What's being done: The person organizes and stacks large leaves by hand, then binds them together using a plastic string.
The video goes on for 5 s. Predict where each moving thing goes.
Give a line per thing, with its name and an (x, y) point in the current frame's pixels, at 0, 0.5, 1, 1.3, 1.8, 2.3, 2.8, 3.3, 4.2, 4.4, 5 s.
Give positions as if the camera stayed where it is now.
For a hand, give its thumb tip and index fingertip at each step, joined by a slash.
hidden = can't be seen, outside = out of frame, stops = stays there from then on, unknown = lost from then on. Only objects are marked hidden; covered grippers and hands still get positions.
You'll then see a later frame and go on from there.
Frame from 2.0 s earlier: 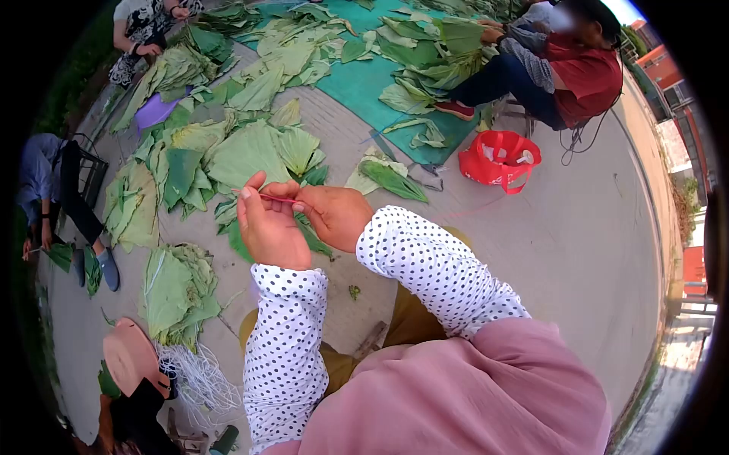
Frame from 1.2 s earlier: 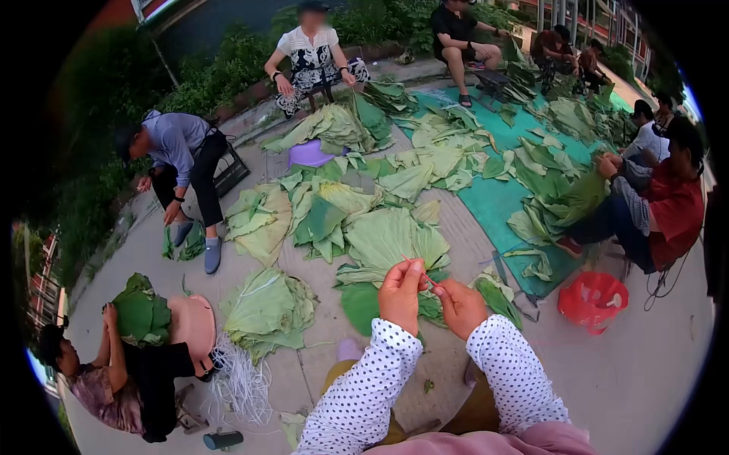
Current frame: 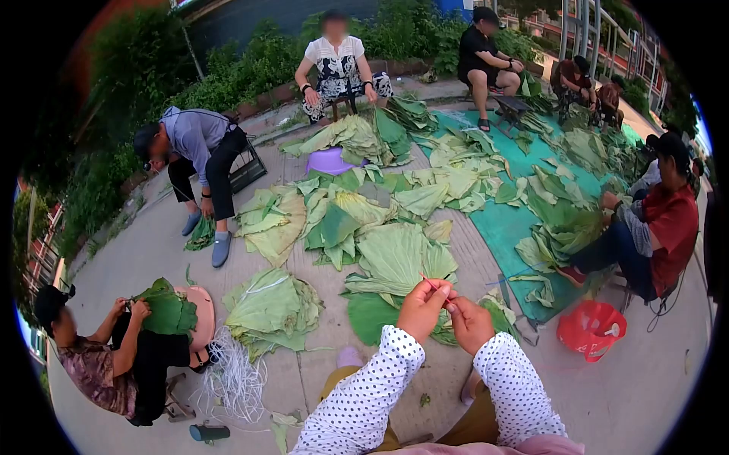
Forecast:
red plastic string: (439, 290) (444, 292) (440, 291) (439, 291) (439, 288) (439, 286) (452, 284) (482, 288) (448, 327) (446, 323) (428, 348)
bunch of broad green leaves: (391, 256) (391, 256) (391, 256) (391, 256) (391, 256) (391, 256) (391, 256) (391, 256) (398, 247) (396, 248) (364, 254)
left hand: (445, 289)/(449, 285) (442, 286)/(448, 281) (446, 290)/(450, 283) (447, 293)/(449, 284) (445, 296)/(444, 288) (448, 295)/(449, 285) (460, 295)/(461, 288) (478, 292)/(480, 289) (431, 284)/(409, 266) (419, 288)/(402, 268) (373, 278)/(368, 269)
right hand: (451, 308)/(449, 305) (452, 306)/(451, 300) (454, 306)/(449, 296) (451, 307)/(448, 301) (455, 308)/(448, 304) (454, 309)/(453, 310) (459, 304)/(453, 300) (484, 305)/(480, 299) (467, 329)/(467, 326) (468, 327)/(465, 320) (452, 351)/(447, 340)

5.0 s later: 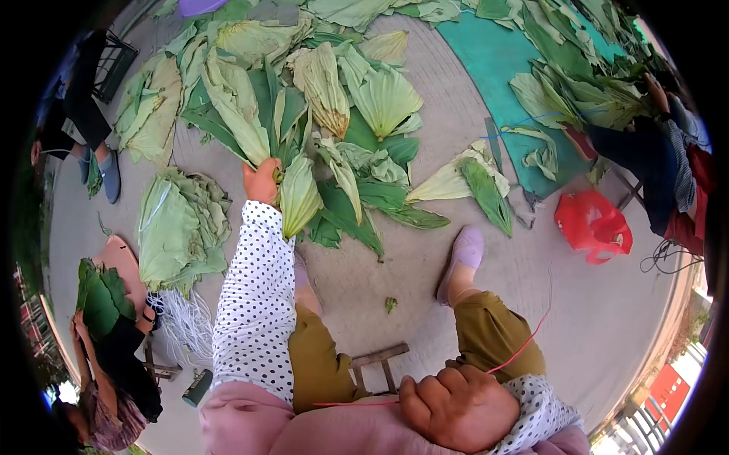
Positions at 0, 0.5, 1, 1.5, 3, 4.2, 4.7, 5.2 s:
red plastic string: (382, 403) (363, 422) (394, 356) (431, 303) (342, 358) (332, 292) (336, 377) (435, 346)
bunch of broad green leaves: (251, 119) (293, 171) (251, 164) stops
bunch of pale crumpled leaves: (364, 93) (364, 93) (364, 93) (373, 77) (345, 212) stops
stack of flat yellow-green leaves: (256, 41) (256, 41) (256, 41) (256, 41) (256, 41) (250, 40) (190, 126) (294, 200)
left hand: (272, 160)/(262, 144) (305, 229)/(294, 220) (365, 184)/(355, 161) (402, 106)/(348, 85) (288, 155)/(281, 148) (241, 86)/(243, 81) (171, 162)/(164, 146) (295, 231)/(282, 225)
right hand: (429, 404)/(420, 384) (408, 424)/(397, 406) (442, 361)/(432, 333) (472, 313)/(463, 284) (380, 365)/(373, 340) (366, 300)/(364, 271) (373, 380)/(361, 358) (372, 385)/(362, 365)

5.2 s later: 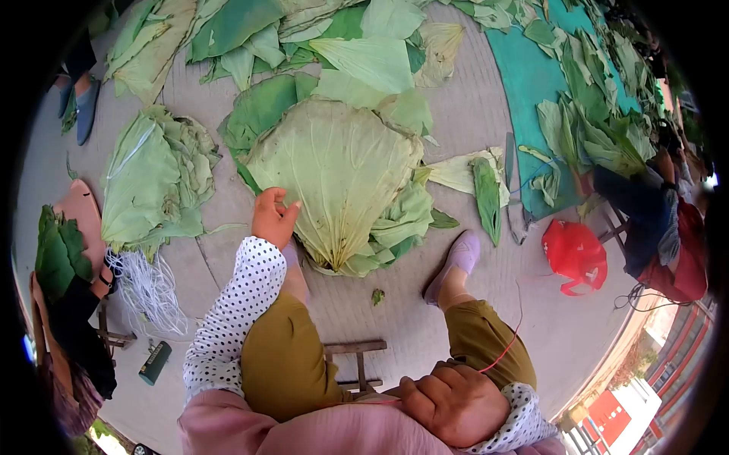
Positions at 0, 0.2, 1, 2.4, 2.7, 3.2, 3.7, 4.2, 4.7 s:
red plastic string: (490, 366) (392, 401) (392, 428) outside outside outside outside (517, 447) outside
folded olive-green leaf: hidden hidden (338, 164) outside outside outside outside outside outside
left hand: (300, 204)/(285, 194) (326, 248)/(315, 220) (333, 245)/(358, 233) outside outside outside outside outside outside
right hand: (418, 403)/(411, 384) (424, 401)/(415, 380) (432, 422)/(425, 408) outside outside/(530, 454) outside/(527, 446) outside/(527, 453) (520, 447)/(529, 435) (527, 429)/(528, 423)

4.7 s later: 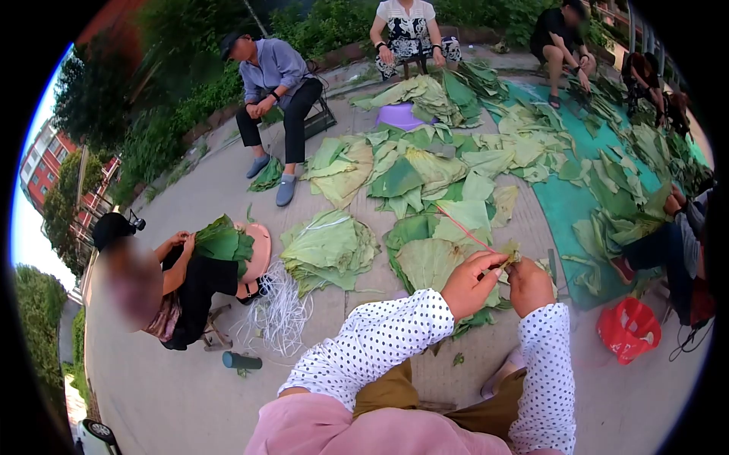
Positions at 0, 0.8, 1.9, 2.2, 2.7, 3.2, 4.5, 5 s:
red plastic string: (476, 238) (461, 219) (507, 244) (514, 245) (517, 277) (510, 262) (499, 262) (502, 262)
folded olive-green leaf: (501, 273) (481, 292) (526, 302) (553, 313) (571, 334) (579, 319) stops
left hand: (498, 275)/(506, 258) (496, 265)/(503, 256) (475, 236)/(486, 225) (453, 226)/(471, 218) (490, 250)/(496, 250) (506, 262)/(516, 262) (476, 247)/(483, 248) (476, 245)/(485, 247)
right hand: (513, 270)/(513, 269) (501, 276)/(509, 254) (548, 282)/(553, 290) (585, 294)/(588, 299) (590, 311)/(597, 310) (519, 292)/(518, 282) (543, 294)/(545, 292) (538, 289)/(540, 289)

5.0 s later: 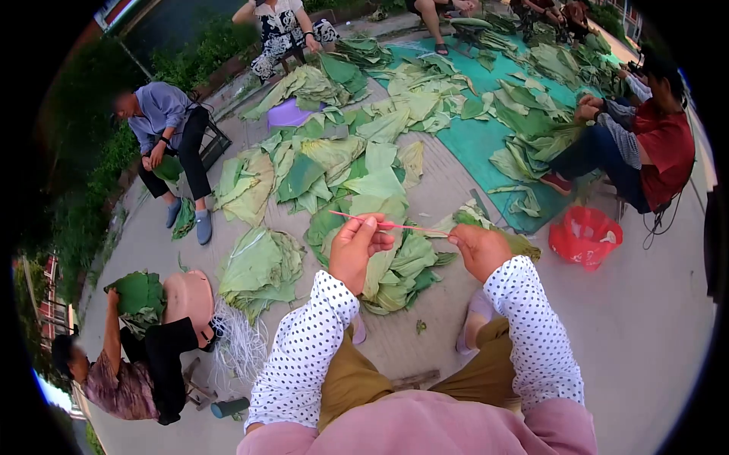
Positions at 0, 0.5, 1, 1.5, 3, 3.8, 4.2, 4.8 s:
red plastic string: (404, 226) (416, 222) (402, 232) (400, 229) (403, 224) (404, 224) (417, 226) (450, 226)
folded leaf with dark green side: (376, 216) (376, 216) (356, 246) (349, 215) (381, 232) (482, 266) (474, 238) (493, 273)
left hand: (370, 220)/(381, 218) (344, 259)/(346, 258) (370, 288)/(368, 291) (323, 208)/(321, 203) (338, 204)/(346, 205) (428, 225)/(441, 227) (424, 222)/(441, 223) (409, 217)/(433, 214)
right hand: (456, 239)/(458, 238) (463, 237)/(464, 232) (448, 240)/(449, 237) (453, 242)/(458, 240) (458, 239)/(460, 237) (445, 243)/(449, 225) (469, 241)/(467, 226) (527, 258)/(527, 247)

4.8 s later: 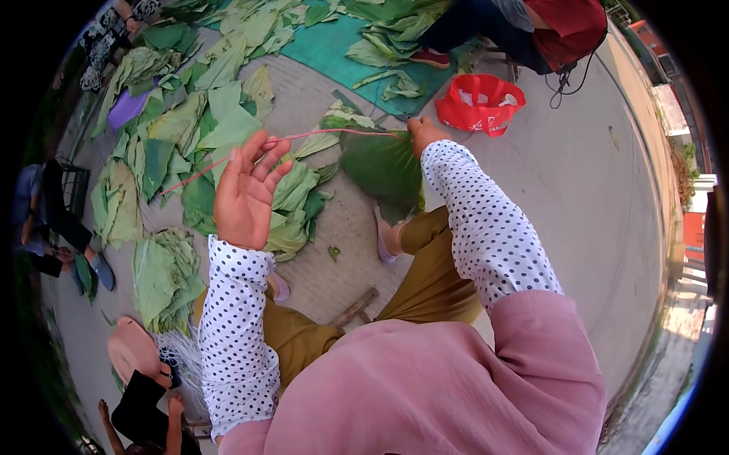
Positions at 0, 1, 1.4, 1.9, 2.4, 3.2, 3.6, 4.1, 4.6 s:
red plastic string: (290, 138) (260, 184) (260, 183) (268, 195) (254, 190) (225, 174) stops
folded leaf with dark green side: (382, 168) (388, 147) (390, 138) stops
folded light green leaf: (234, 182) (234, 182) (234, 182) (240, 174) (231, 165) (216, 212) (203, 223) (202, 232) (210, 226)
left hand: (231, 152)/(265, 133) (268, 177)/(298, 162) (245, 221)/(248, 223) (231, 236)/(237, 242) (198, 202)/(200, 203) (150, 197)/(152, 197) (149, 189)/(151, 191) (170, 189)/(160, 185) (176, 184)/(164, 180)
right hand: (417, 140)/(413, 127) (311, 162)/(308, 156) (300, 166)/(300, 161) (299, 190)/(296, 182) (293, 176)/(294, 170) (285, 155)/(288, 150) (288, 155)/(291, 151) (286, 158)/(292, 153) (285, 162)/(293, 158)

